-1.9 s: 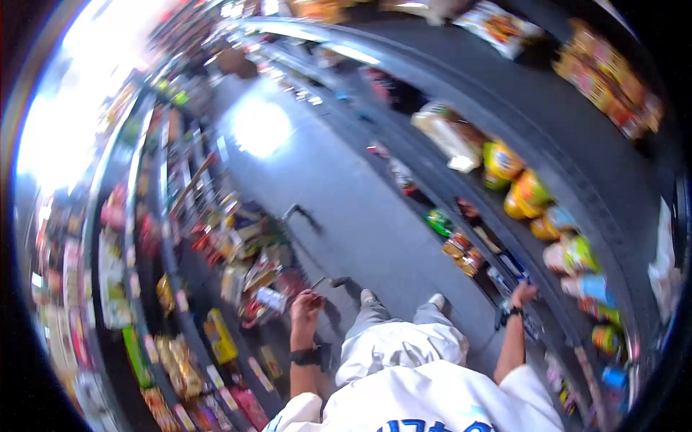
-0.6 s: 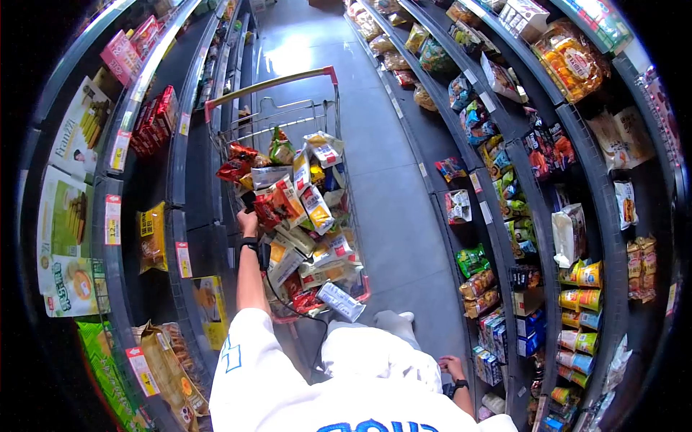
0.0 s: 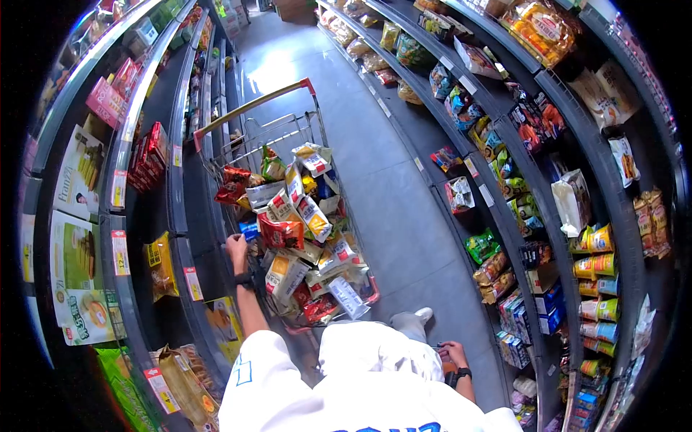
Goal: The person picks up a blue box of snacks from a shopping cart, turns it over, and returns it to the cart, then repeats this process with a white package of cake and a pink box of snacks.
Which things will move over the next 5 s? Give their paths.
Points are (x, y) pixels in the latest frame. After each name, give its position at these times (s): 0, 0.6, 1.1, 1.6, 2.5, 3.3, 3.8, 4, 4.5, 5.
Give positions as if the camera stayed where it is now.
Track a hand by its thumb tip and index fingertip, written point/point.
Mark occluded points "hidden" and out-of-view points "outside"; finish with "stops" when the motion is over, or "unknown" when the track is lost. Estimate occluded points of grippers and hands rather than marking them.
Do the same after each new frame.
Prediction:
blue snack pack: (249, 230) (389, 269) (443, 288) (492, 293) (573, 342) (574, 324) hidden hidden hidden hidden
left hand: (242, 233)/(241, 235) (369, 297)/(372, 279) (442, 300)/(439, 279) (486, 298)/(482, 282) (575, 339)/(572, 333) (583, 318)/(582, 316) (545, 297)/(543, 298) (517, 309)/(512, 309) (442, 333)/(442, 327) (332, 260)/(331, 255)
right hand: (445, 347)/(441, 346) (437, 296)/(420, 288) (429, 317)/(460, 282) (482, 317)/(495, 302) (569, 358)/(577, 350) (564, 336)/(561, 331) (549, 332)/(545, 333) (545, 329)/(545, 331) (502, 359)/(499, 360) (491, 330)/(486, 328)

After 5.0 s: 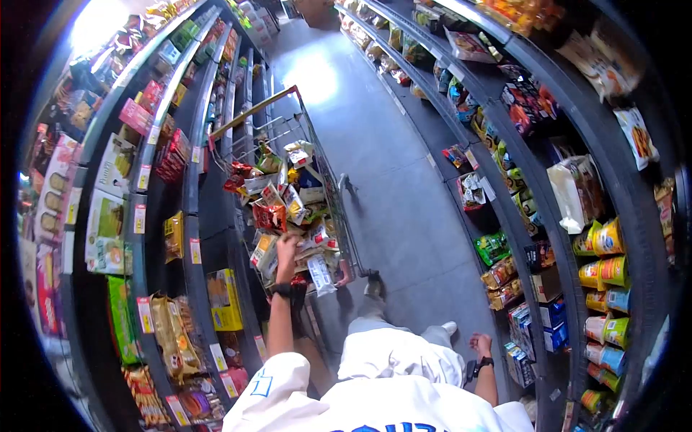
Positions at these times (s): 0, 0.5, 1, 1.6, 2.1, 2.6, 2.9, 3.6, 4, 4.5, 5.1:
blue snack pack: hidden hidden (424, 262) (522, 355) (531, 370) (570, 331) (554, 297) (536, 309) (552, 327) hidden hidden
left hand: (296, 238)/(298, 234) (303, 180)/(299, 182) (388, 281)/(400, 270) (515, 359)/(518, 349) (543, 358)/(542, 360) (563, 337)/(566, 326) (550, 291)/(551, 282) (536, 312)/(537, 301) (476, 324)/(479, 320) (421, 334)/(420, 329) (324, 254)/(327, 252)
right hand: (476, 336)/(472, 334) (440, 342)/(437, 340) (463, 309)/(444, 300) (508, 368)/(539, 358) (520, 390)/(543, 380) (538, 360)/(571, 345) (540, 324)/(562, 316) (533, 328)/(530, 326) (556, 326)/(552, 327) (555, 326)/(555, 323) (485, 362)/(483, 360)

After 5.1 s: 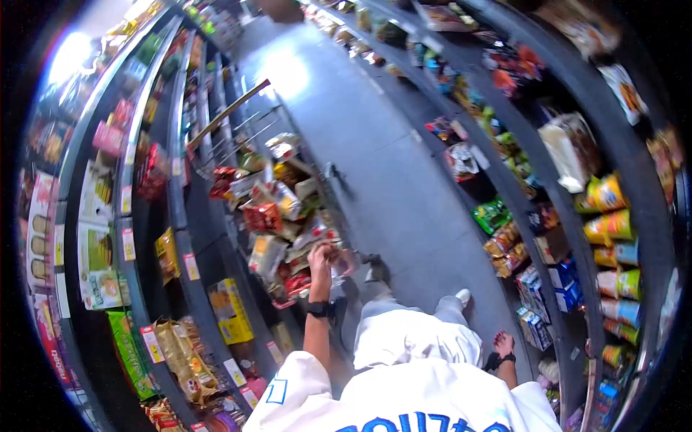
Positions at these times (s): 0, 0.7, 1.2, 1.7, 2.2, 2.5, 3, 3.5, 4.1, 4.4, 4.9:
cream cake package with red logo: hidden (264, 179) (347, 207) (479, 291) (534, 297) (563, 302) (569, 272) (528, 232) (560, 264) (562, 246) hidden
left hand: (326, 247)/(328, 244) (266, 191)/(257, 191) (332, 209)/(314, 175) (471, 297)/(477, 254) (528, 286)/(528, 276) (562, 304)/(563, 290) (565, 270)/(564, 263) (530, 232)/(527, 226) (422, 242)/(426, 242) (394, 307)/(399, 304) (398, 331)/(402, 330)
right hand: (503, 331)/(501, 329) (461, 339)/(456, 339) (453, 338)/(451, 334) (476, 308)/(492, 288) (533, 328)/(553, 318) (554, 324)/(566, 312) (567, 295)/(579, 283) (531, 262)/(544, 248) (559, 272)/(564, 272) (564, 250)/(567, 250) (544, 259)/(542, 255)

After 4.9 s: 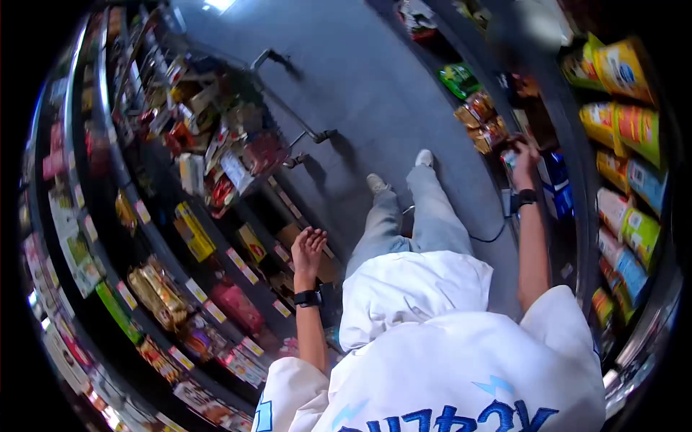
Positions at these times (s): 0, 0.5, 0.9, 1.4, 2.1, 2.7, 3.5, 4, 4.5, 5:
white cake package with red logo: (188, 119) (188, 119) (188, 119) (190, 116) (254, 160) (414, 247) (471, 162) (415, 95) (398, 127) (551, 149)
left hand: (304, 232)/(310, 230) (237, 182)/(242, 175) (169, 164)/(171, 161) (191, 116)/(189, 126) (238, 198)/(244, 159) (400, 254)/(409, 226) (463, 147)/(470, 135) (429, 73)/(431, 72) (414, 110)/(426, 127) (352, 175)/(351, 171)
right hand: (520, 142)/(518, 136) (451, 228)/(449, 232) (378, 149)/(375, 148) (346, 171)/(343, 169) (250, 159)/(272, 124) (402, 265)/(451, 238) (456, 181)/(492, 158) (445, 125)/(458, 102) (428, 129)/(439, 105) (555, 152)/(556, 154)

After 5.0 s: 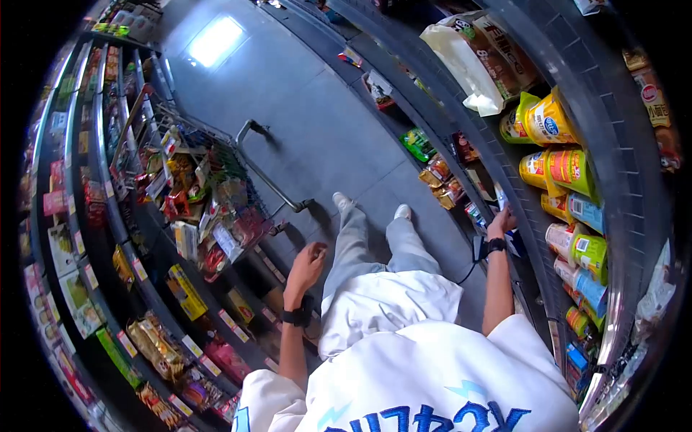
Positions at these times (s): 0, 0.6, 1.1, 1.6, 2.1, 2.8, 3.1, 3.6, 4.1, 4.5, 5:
white cake package with red logo: (228, 242) (228, 242) (221, 237) (193, 238) (189, 216) (164, 221) (170, 222) (212, 205) (349, 245) (483, 198) hidden
left hand: (325, 252)/(325, 247) (266, 300)/(268, 294) (225, 242)/(206, 243) (173, 236)/(180, 230) (150, 254)/(147, 220) (142, 246)/(147, 220) (140, 239)/(142, 216) (182, 208)/(194, 192) (336, 228)/(356, 224) (313, 219)/(326, 215) (254, 280)/(261, 276)
right hand: (505, 201)/(507, 202) (502, 183)/(508, 180) (429, 253)/(425, 252) (300, 224)/(298, 217) (175, 251)/(160, 225) (166, 252)/(146, 238) (168, 253)/(153, 226) (214, 259)/(196, 237) (352, 245)/(348, 231) (485, 201)/(488, 197) (491, 171)/(492, 171)

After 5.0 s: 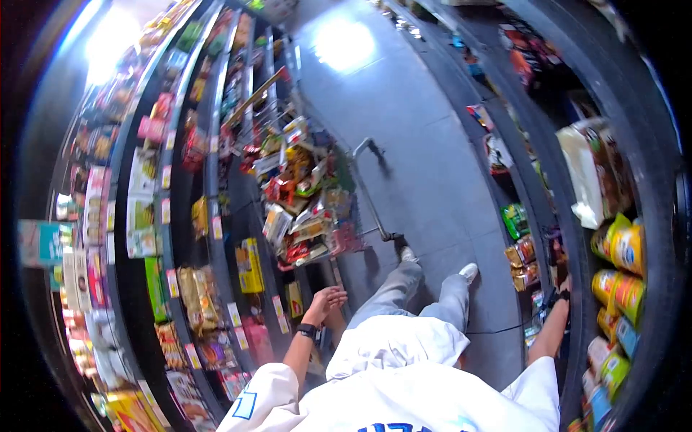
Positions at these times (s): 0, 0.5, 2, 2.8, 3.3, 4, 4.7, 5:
white cake package with red logo: (309, 231) (309, 231) (417, 293) (446, 287) (419, 230) (461, 274) hidden hidden
left hand: (332, 290)/(339, 289) (302, 239)/(305, 235) (329, 298)/(344, 289) (426, 383)/(441, 371) (398, 267)/(410, 228) (489, 312)/(487, 294) (412, 301)/(405, 285) (365, 305)/(364, 297)
right hand: (568, 269)/(569, 269) (552, 281)/(550, 280) (362, 323)/(384, 298) (404, 389)/(434, 386) (384, 311)/(411, 296) (488, 318)/(508, 290) (567, 294)/(563, 295) (570, 273)/(569, 273)

